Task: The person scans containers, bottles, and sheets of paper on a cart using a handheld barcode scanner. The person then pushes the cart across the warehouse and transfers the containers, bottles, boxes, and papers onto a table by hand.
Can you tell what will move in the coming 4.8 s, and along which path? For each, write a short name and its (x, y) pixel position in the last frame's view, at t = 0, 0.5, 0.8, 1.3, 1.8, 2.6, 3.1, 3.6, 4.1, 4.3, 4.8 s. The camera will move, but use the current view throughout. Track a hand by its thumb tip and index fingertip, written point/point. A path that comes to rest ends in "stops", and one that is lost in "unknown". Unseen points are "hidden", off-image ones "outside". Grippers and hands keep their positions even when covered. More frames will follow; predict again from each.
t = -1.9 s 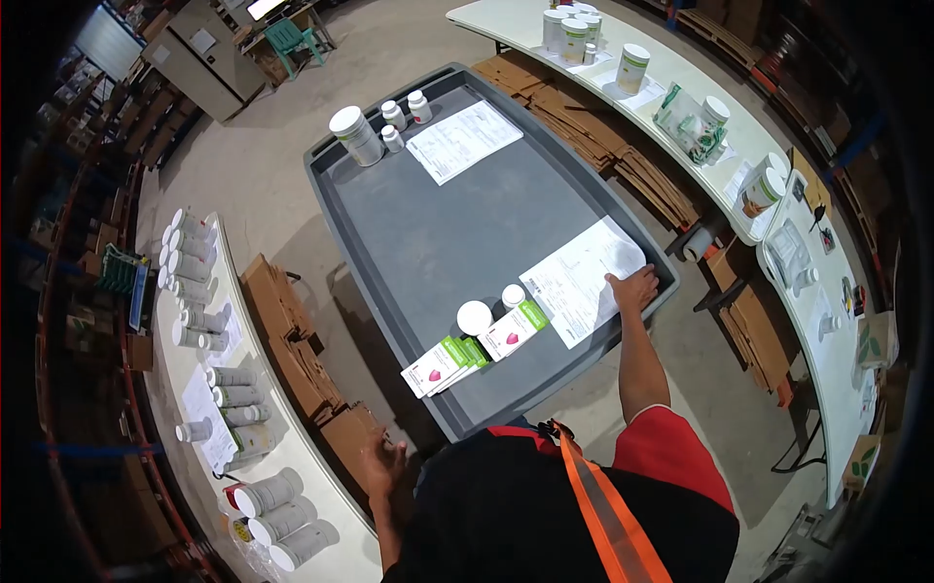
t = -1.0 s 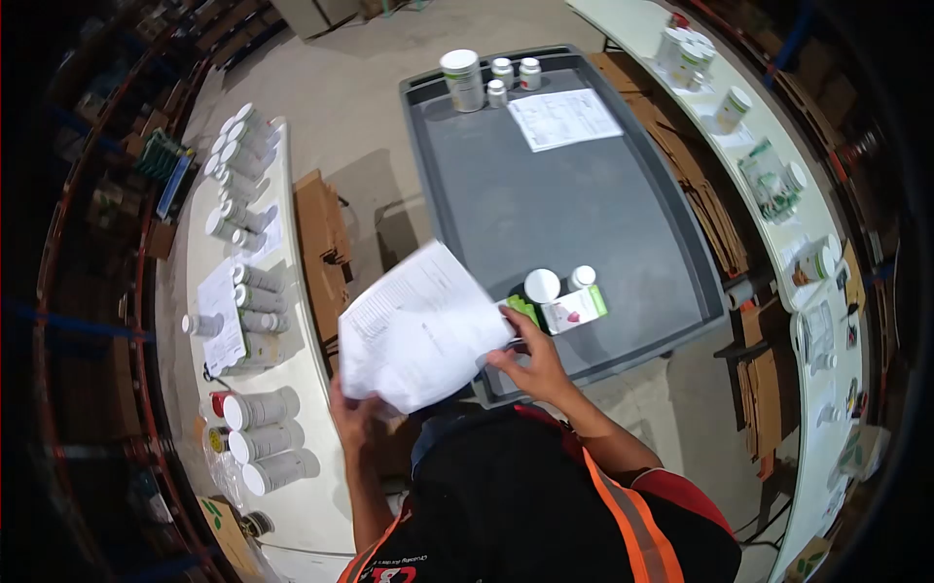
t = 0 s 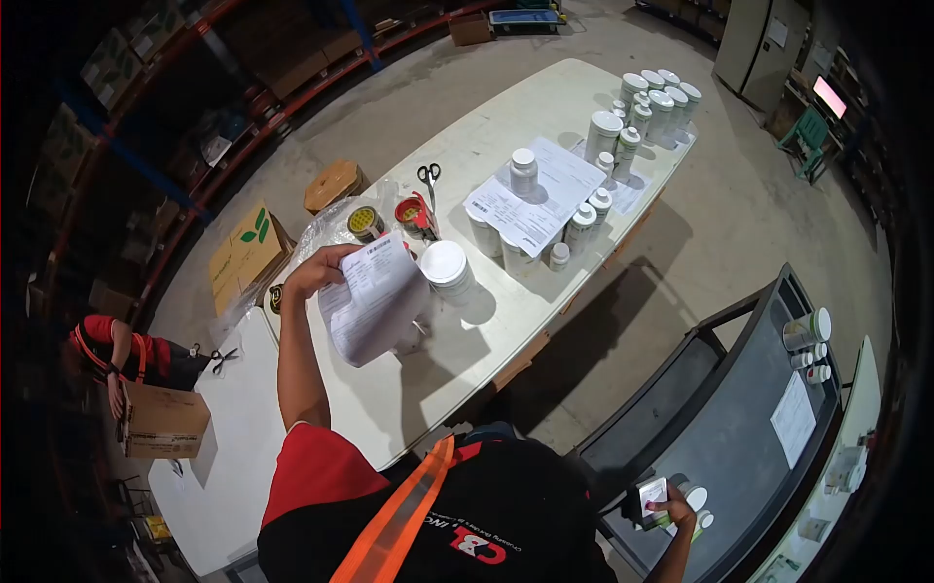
white printed paper sheets: (374, 300) (425, 362) (449, 366) (460, 379) (359, 376) (342, 396) (347, 393) (381, 417) (408, 442) (419, 438) (429, 440)
bunch of white and green boxes: (651, 501) (643, 508) (637, 508) (638, 511) (653, 453) (448, 327) (439, 328) stops
white and green box with pink logo: (683, 527) (683, 527) (683, 527) (683, 527) (683, 527) (683, 527) (683, 527) (681, 525) (661, 507) (653, 500) (648, 499)
left hand: (334, 288)/(367, 255) (396, 347)/(425, 326) (401, 337)/(417, 320) (415, 353)/(424, 349) (294, 359)/(301, 342) (362, 336)/(362, 346) (359, 352)/(357, 362) (378, 377)/(374, 384) (411, 409)/(404, 413) (428, 409)/(420, 413) (435, 411)/(431, 410)
right hand: (645, 509)/(651, 484) (637, 510)/(646, 491) (634, 512)/(642, 497) (632, 514)/(653, 484) (682, 476)/(680, 424) (449, 315)/(470, 325) (465, 348)/(460, 347) (694, 538)/(691, 537) (669, 507)/(672, 507) (661, 500)/(668, 501) (654, 506)/(650, 501)

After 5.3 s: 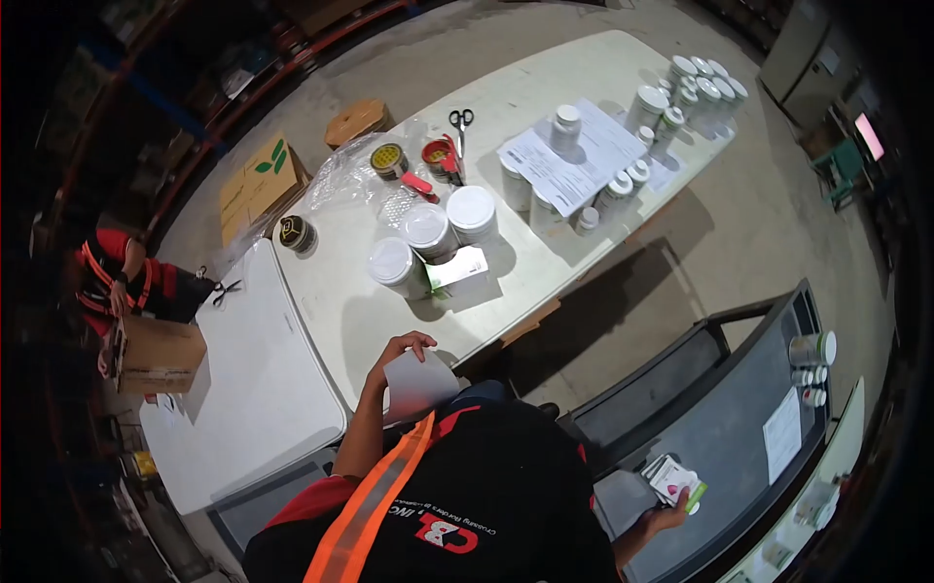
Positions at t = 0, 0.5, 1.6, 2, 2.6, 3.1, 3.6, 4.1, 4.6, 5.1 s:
white printed paper sheets: (417, 385) (392, 365) (514, 235) (556, 237) (500, 250) (438, 273) (426, 273) (413, 284) stops
white and green box with pink logo: (676, 482) (463, 256) (442, 252) (435, 251) (435, 251) (435, 251) (435, 251) (456, 263) (451, 257) (451, 257)
left hand: (426, 363)/(421, 361) (374, 324)/(364, 325) (441, 169)/(444, 168) (464, 201)/(480, 188) (466, 200)/(479, 193) (464, 194)/(477, 189) (445, 172)/(449, 163) (403, 214)/(416, 231) (409, 192)/(408, 194) (501, 183)/(494, 202)
right hand: (684, 486)/(687, 477) (483, 247)/(495, 244) (521, 253)/(529, 237) (612, 243)/(595, 222) (543, 206)/(507, 188) (447, 215)/(448, 215) (436, 239)/(425, 229) (473, 266)/(496, 260) (483, 263)/(501, 259) (680, 457)/(692, 459)

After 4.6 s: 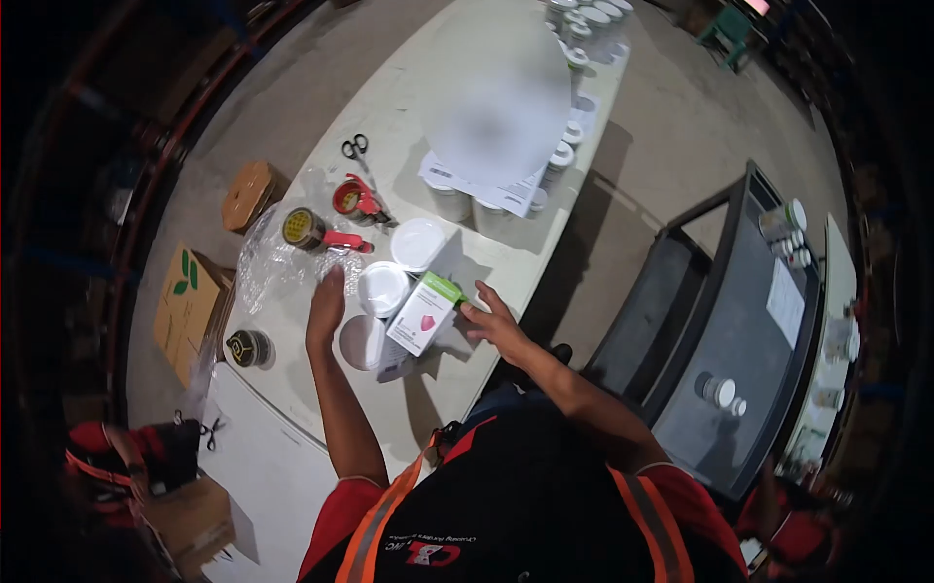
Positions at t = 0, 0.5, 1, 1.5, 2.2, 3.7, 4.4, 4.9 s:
white jar and small bottle pair: (724, 396) (724, 396) (726, 395) (741, 369) (444, 357) (639, 428) hidden hidden
gray plastic utility cart: (737, 343) (737, 343) (737, 343) (737, 343) (737, 343) (769, 385) (761, 336) (758, 332)
left hand: (346, 264)/(343, 263) (440, 209)/(437, 229) (555, 306)/(568, 291) unknown
right hand: (464, 306)/(474, 287) (716, 380)/(725, 375) (713, 388)/(725, 390) (729, 374)/(750, 373) (445, 367)/(455, 323) (678, 431)/(669, 440) (687, 435)/(682, 445) (690, 437)/(685, 446)

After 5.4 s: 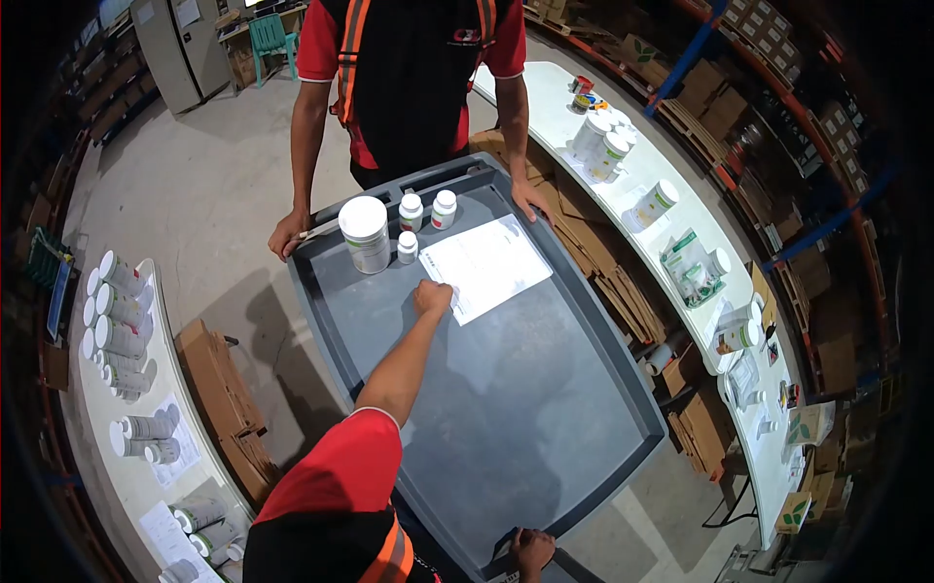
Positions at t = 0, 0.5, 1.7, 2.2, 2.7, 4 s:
white printed forms with barcodes: (485, 268) (485, 267) (530, 513) (533, 504) (528, 456) (501, 489)
pair of small white bottles: (409, 229) (409, 229) (409, 229) (409, 229) (409, 229) (427, 231)
gray plastic utility cart: (479, 361) (493, 376) (493, 365) stops
left hand: (446, 288)/(435, 287) (456, 281)/(439, 279) (498, 527)/(493, 518) (497, 483)/(484, 485) (488, 410)/(477, 415) (448, 231)/(430, 211)
right hand: (520, 530)/(524, 537) (519, 530)/(522, 537) (536, 523)/(551, 515) (561, 522)/(558, 516) (552, 498)/(549, 497) (514, 523)/(520, 520)

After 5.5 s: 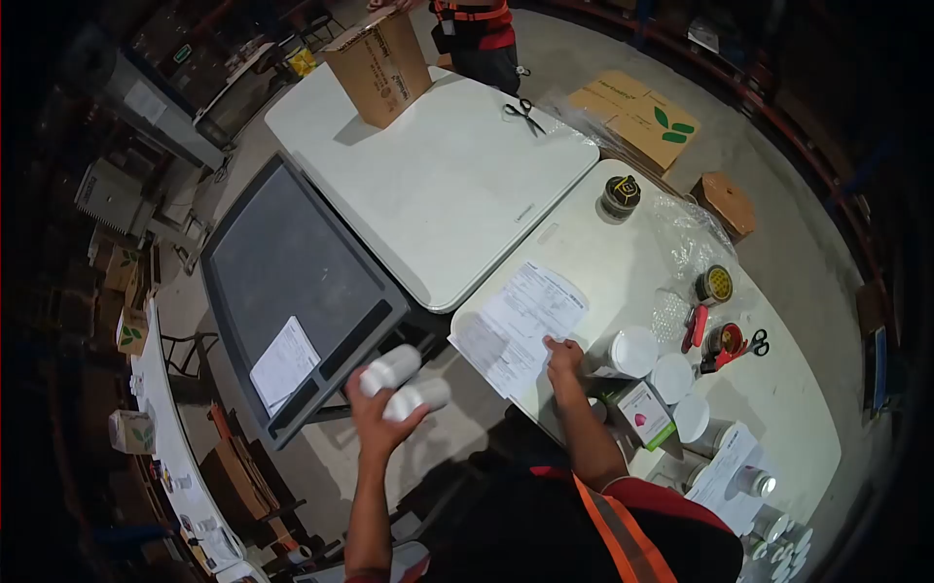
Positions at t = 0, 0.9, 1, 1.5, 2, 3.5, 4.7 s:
pair of small white bottles: (403, 385) (545, 288) (544, 293) (536, 290) stops
large white canister with green label: hidden hidden hidden hidden hidden outside (527, 356)
left hand: (425, 411)/(396, 395) (573, 307)/(549, 281) (572, 312)/(548, 279) (536, 302)/(517, 287) (460, 382)/(436, 361) outside outside
right hand: (544, 337)/(555, 339) (551, 338)/(558, 343) (552, 338)/(559, 342) (551, 340)/(558, 345) (561, 359)/(557, 359) outside (513, 370)/(513, 331)

